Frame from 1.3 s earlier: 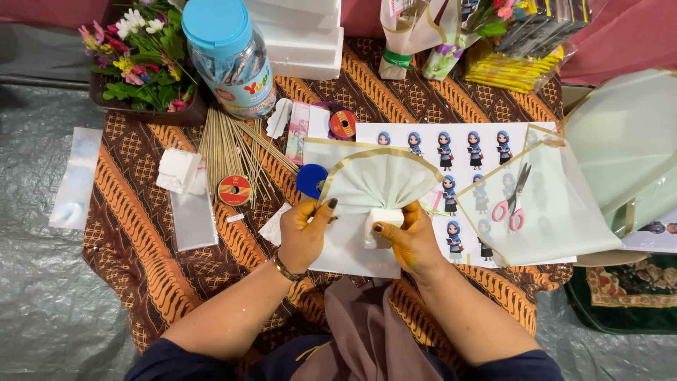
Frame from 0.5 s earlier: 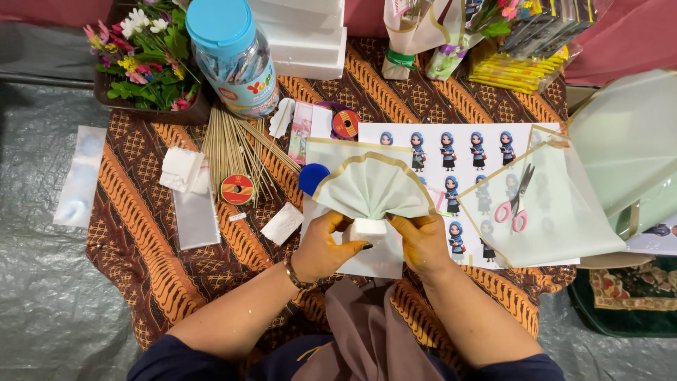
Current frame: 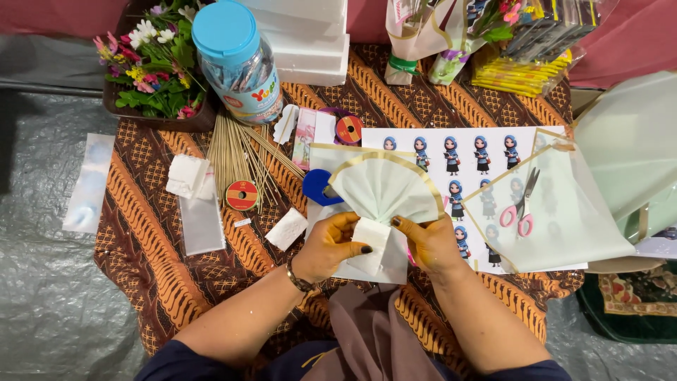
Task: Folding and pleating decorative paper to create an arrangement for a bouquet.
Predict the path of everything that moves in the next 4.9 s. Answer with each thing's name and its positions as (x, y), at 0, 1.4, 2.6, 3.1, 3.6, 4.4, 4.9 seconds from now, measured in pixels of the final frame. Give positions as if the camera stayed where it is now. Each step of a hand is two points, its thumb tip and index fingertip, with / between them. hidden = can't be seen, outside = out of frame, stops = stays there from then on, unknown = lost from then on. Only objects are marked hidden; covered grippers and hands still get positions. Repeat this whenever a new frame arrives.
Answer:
pleated pale green paper fan on a white foam block: (381, 201) (393, 184) (376, 193) (373, 192) (365, 202) (328, 267) (333, 254)
left hand: (370, 249)/(366, 224) (366, 234)/(369, 215) (350, 220)/(332, 179) (321, 207)/(321, 196) (319, 210)/(325, 198) (327, 227)/(342, 224) (333, 238)/(347, 215)
right hand: (385, 216)/(399, 189) (382, 231)/(397, 217) (378, 237)/(388, 218) (385, 230)/(392, 213) (378, 241)/(380, 223) (364, 275)/(357, 263) (366, 272)/(360, 255)

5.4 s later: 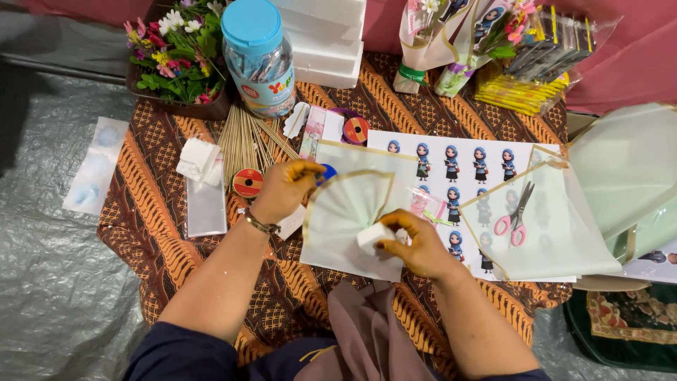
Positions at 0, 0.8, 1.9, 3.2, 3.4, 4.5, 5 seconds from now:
pleated pale green paper fan on a white foam block: (354, 210) (471, 176) (366, 215) (352, 223) (354, 222) (367, 213) (367, 209)
flat translucent wrapping sheet with a gold edge: (358, 212) (358, 212) (381, 254) (366, 241) (370, 246) (356, 237) (372, 243)
blue tape dispenser: (327, 174) (302, 184) (281, 174) stops
left hand: (318, 182)/(326, 172) (309, 189)/(303, 162) (335, 253)/(334, 251) (326, 238)/(324, 232) (330, 241)/(330, 237) (360, 254)/(353, 247) (356, 250)/(350, 235)
right hand: (384, 244)/(379, 225) (466, 220)/(481, 202) (361, 240)/(369, 229) (367, 247)/(368, 230) (368, 247)/(370, 229) (369, 248)/(376, 231) (371, 250)/(381, 229)

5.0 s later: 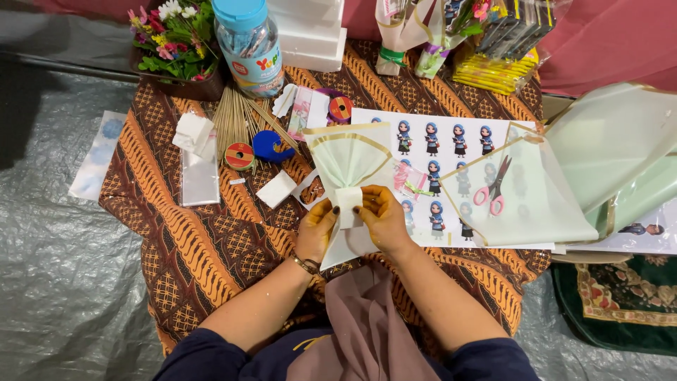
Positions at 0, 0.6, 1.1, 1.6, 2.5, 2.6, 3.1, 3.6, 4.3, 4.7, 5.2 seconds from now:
pleated pale green paper fan on a white foam block: (349, 171) (347, 177) (338, 167) (327, 153) (338, 173) (337, 175) (349, 174) (347, 172) (365, 172) (400, 204) (344, 172)
flat translucent wrapping sheet with a gold edge: (349, 190) (350, 196) (349, 185) (350, 164) (352, 178) (348, 175) (344, 186) (342, 188) (348, 194) (374, 230) (354, 199)
left hand: (340, 210)/(335, 198) (344, 216)/(339, 201) (333, 198)/(330, 188) (313, 204)/(309, 185) (333, 232)/(324, 198) (332, 236)/(323, 197) (261, 225)/(327, 199) (312, 237)/(334, 211) (341, 241)/(341, 215) (339, 264)/(351, 240) (331, 239)/(341, 216)
right hand: (354, 209)/(363, 189) (351, 210)/(358, 193) (353, 207)/(362, 193) (371, 203)/(380, 187) (335, 226)/(346, 199) (338, 227)/(346, 206) (348, 229)/(351, 212) (346, 227)/(357, 215) (342, 233)/(350, 218) (423, 203)/(429, 191) (318, 245)/(329, 208)

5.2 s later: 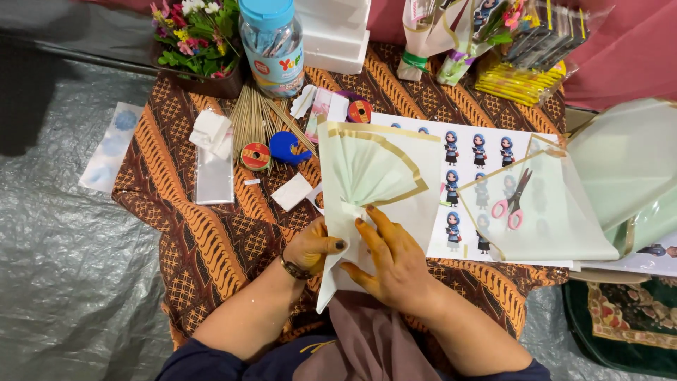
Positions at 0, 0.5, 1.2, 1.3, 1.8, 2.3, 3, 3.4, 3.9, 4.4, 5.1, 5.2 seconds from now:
pleated pale green paper fan on a white foam block: (370, 178) (364, 186) (409, 264) (414, 267) (364, 176) (348, 184) (329, 202) (325, 223) (301, 159) (293, 148) (281, 139) (298, 140)
flat translucent wrapping sheet with a gold edge: (379, 206) (376, 204) (396, 258) (396, 261) (371, 192) (383, 187) (348, 199) (347, 216) (308, 161) (304, 161) (290, 150) (306, 153)
left hand: (351, 246)/(361, 223) (350, 252)/(359, 226) (362, 277)/(370, 268) (362, 285)/(368, 277) (343, 237)/(350, 219) (353, 227)/(356, 202) (364, 215)/(369, 195) (374, 221)/(374, 200) (360, 221)/(360, 202) (333, 203)/(337, 183) (316, 190)/(318, 168) (329, 195)/(335, 176)
right hand: (342, 254)/(357, 216) (353, 261)/(353, 227) (444, 217)/(450, 192) (439, 227)/(424, 215) (498, 192)/(525, 167) (388, 242)/(393, 242) (369, 232)/(371, 235) (371, 234)/(367, 234) (372, 232)/(347, 210) (366, 228)/(377, 190) (359, 230)/(353, 215) (370, 230)/(369, 198)

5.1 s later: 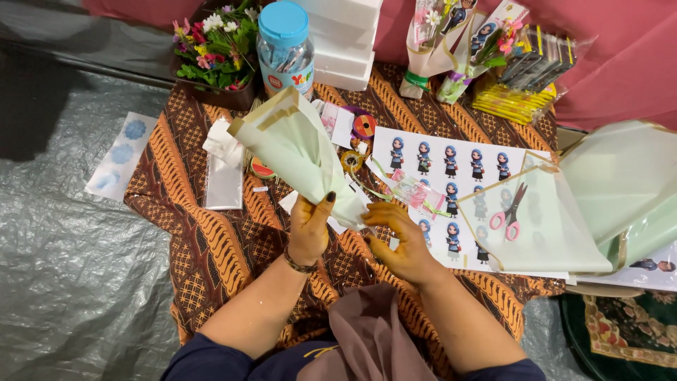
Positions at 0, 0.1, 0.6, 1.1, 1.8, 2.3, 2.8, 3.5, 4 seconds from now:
pleated pale green paper fan on a white foam block: (296, 148) (312, 149) (345, 151) (371, 161) (382, 168) (377, 181) (400, 176) (412, 177) (413, 173)
flat translucent wrapping sheet with a gold edge: (305, 159) (319, 162) (356, 171) (369, 174) (377, 183) (380, 186) (366, 198) (370, 191) (372, 193)
left hand: (328, 196)/(330, 176) (340, 201)/(346, 184) (344, 194)/(347, 184) (358, 214)/(359, 207) (362, 220)/(372, 212) (361, 232)/(376, 236) (336, 202)/(375, 202) (346, 214)/(359, 217) (352, 217)/(360, 214)
right hand: (368, 235)/(362, 221) (379, 235)/(377, 205) (407, 207)/(402, 195) (365, 231)/(373, 228) (370, 223)/(381, 211) (375, 231)/(381, 219) (370, 238)/(378, 223) (368, 228)/(384, 216) (370, 224)/(385, 213)

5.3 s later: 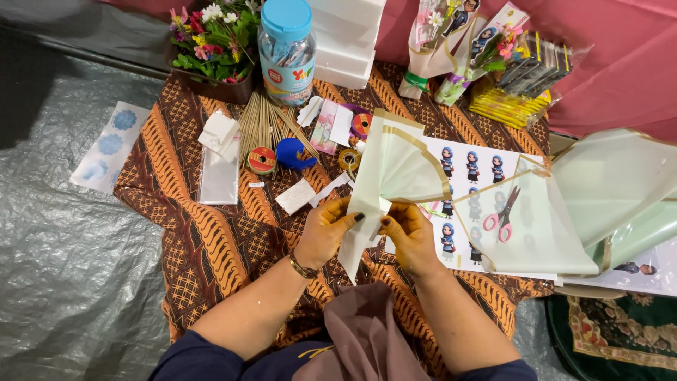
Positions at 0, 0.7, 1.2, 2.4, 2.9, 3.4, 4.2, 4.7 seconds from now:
pleated pale green paper fan on a white foam block: (409, 173) (404, 174) (368, 183) (440, 189) stops
flat translucent wrapping sheet with a gold edge: (368, 193) (367, 198) (367, 204) (219, 154) (108, 123) (143, 130) (273, 151) (314, 174)
left hand: (363, 217)/(363, 202) (364, 217)/(361, 203) (366, 224)/(358, 203) (219, 179)/(219, 177) (137, 160)/(134, 162) (155, 160)/(153, 162) (269, 187)/(268, 186) (304, 200)/(303, 205)
right hand: (382, 218)/(385, 208) (377, 223)/(385, 208) (367, 227)/(375, 216) (387, 208)/(393, 207) (326, 175)/(329, 168) (359, 166)/(368, 147) (496, 228)/(507, 231) (488, 235)/(503, 238)

